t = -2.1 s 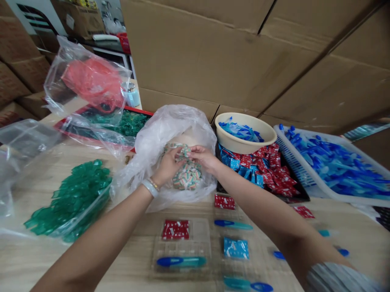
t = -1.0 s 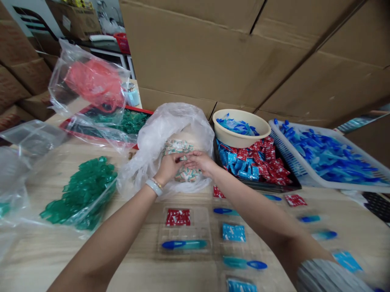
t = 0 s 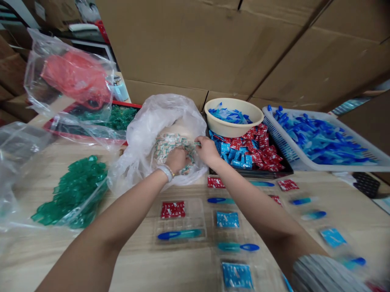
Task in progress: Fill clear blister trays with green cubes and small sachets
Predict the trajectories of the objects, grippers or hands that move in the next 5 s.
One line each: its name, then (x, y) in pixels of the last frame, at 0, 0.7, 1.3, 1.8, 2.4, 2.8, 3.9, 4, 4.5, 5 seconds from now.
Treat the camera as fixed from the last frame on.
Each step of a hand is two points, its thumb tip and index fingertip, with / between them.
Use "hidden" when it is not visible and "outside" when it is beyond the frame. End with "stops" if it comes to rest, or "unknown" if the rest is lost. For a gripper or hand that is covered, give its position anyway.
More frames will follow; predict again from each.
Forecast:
small white-green sachet: hidden (198, 151) (196, 205) stops
left hand: (189, 159)/(188, 159) (174, 157)/(173, 162) (166, 167)/(168, 169) (165, 167)/(167, 166) (162, 167)/(165, 165) (161, 168)/(165, 170) (159, 169)/(163, 170) (161, 169)/(164, 170) (163, 172)/(166, 174) (162, 169)/(166, 170)
right hand: (198, 148)/(193, 143) (201, 155)/(197, 151) (201, 209)/(195, 210) (201, 206)/(198, 209) (169, 167)/(166, 166) (169, 168)/(165, 169) (171, 174)/(171, 172) (171, 173)/(171, 173) (170, 167)/(170, 167) (170, 171)/(170, 172)

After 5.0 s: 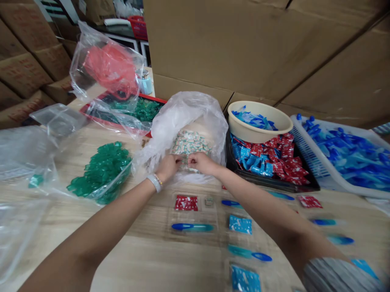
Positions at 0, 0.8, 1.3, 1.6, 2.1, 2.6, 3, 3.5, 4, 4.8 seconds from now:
left hand: (180, 163)/(184, 164) (185, 167)/(185, 153) unknown

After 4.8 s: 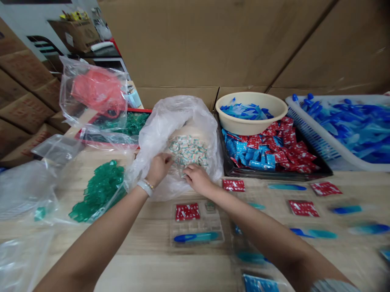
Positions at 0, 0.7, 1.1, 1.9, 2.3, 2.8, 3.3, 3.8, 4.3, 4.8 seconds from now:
small white-green sachet: hidden hidden hidden hidden hidden (187, 174) (186, 173) (245, 174) (272, 221) (272, 226)
small white-green sachet: hidden hidden hidden hidden hidden (173, 171) (178, 169) (180, 165) (264, 186) (264, 187)
left hand: (174, 162)/(175, 160) (177, 160)/(181, 156) (176, 162)/(181, 157) (178, 163)/(178, 165) (175, 168)/(178, 164) (171, 172)/(176, 171) (179, 172)/(181, 171) (184, 169)/(183, 167) (269, 190)/(266, 183) (266, 187)/(265, 183)
right hand: (185, 177)/(183, 176) (184, 169)/(182, 168) (187, 169)/(184, 167) (183, 172)/(179, 171) (190, 170)/(186, 169) (189, 177)/(185, 176) (191, 181)/(187, 178) (253, 185)/(247, 181) (288, 234)/(281, 231) (287, 201)/(280, 196)

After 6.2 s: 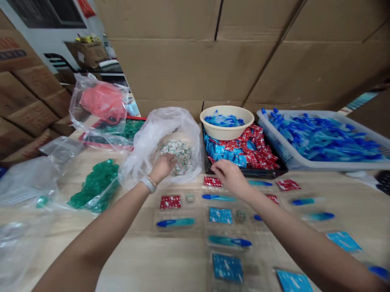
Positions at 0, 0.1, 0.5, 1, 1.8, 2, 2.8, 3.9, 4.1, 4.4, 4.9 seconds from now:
left hand: (179, 162)/(180, 160) (168, 152)/(169, 153) (179, 156)/(180, 153) (173, 154)/(174, 154) (176, 153)/(177, 153) (175, 157)/(176, 154) (175, 166)/(178, 164) (176, 166)/(179, 164) (178, 166)/(181, 159) (177, 167)/(181, 167) (169, 167)/(172, 167)
right hand: (213, 169)/(211, 172) (194, 156)/(194, 160) (192, 153)/(190, 153) (185, 150)/(182, 148) (177, 155)/(177, 154) (176, 158)/(176, 155) (182, 163)/(178, 161) (187, 163)/(182, 158) (185, 164)/(178, 158) (183, 165)/(176, 159) (183, 159)/(180, 159)

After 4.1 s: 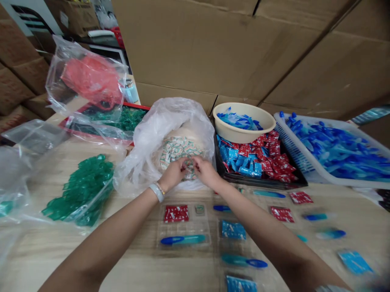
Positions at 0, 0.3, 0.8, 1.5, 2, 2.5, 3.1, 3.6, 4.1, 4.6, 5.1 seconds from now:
left hand: (187, 171)/(192, 161) (187, 171)/(191, 171) (177, 170)/(180, 171) (181, 168)/(183, 167) (178, 170)/(181, 162) (177, 175)/(179, 161) (166, 173)/(169, 170) (164, 173)/(168, 172) unknown
right hand: (196, 168)/(188, 160) (194, 170)/(186, 161) (193, 162)/(189, 160) (190, 163)/(185, 160) (185, 165)/(183, 163) (182, 168)/(178, 168) (181, 152)/(177, 152) (183, 152)/(181, 151) (182, 152)/(179, 154) (174, 155)/(171, 157) (181, 160)/(178, 162)

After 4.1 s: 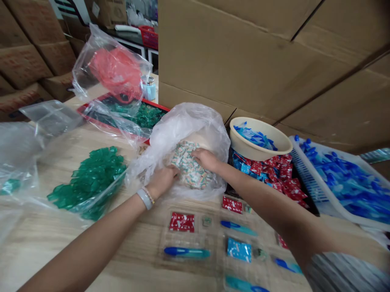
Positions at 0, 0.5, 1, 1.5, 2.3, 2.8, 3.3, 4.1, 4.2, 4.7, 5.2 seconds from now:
small white-green sachet: hidden hidden hidden hidden hidden (186, 176) (196, 177) outside outside outside outside
small white-green sachet: hidden hidden hidden hidden hidden (207, 168) (231, 164) outside outside outside outside
right hand: (195, 158)/(191, 160) (188, 160)/(184, 161) (193, 166)/(191, 167) (210, 173)/(203, 173) (206, 169)/(198, 169) (207, 173)/(206, 174) (229, 167)/(229, 168) outside outside outside outside

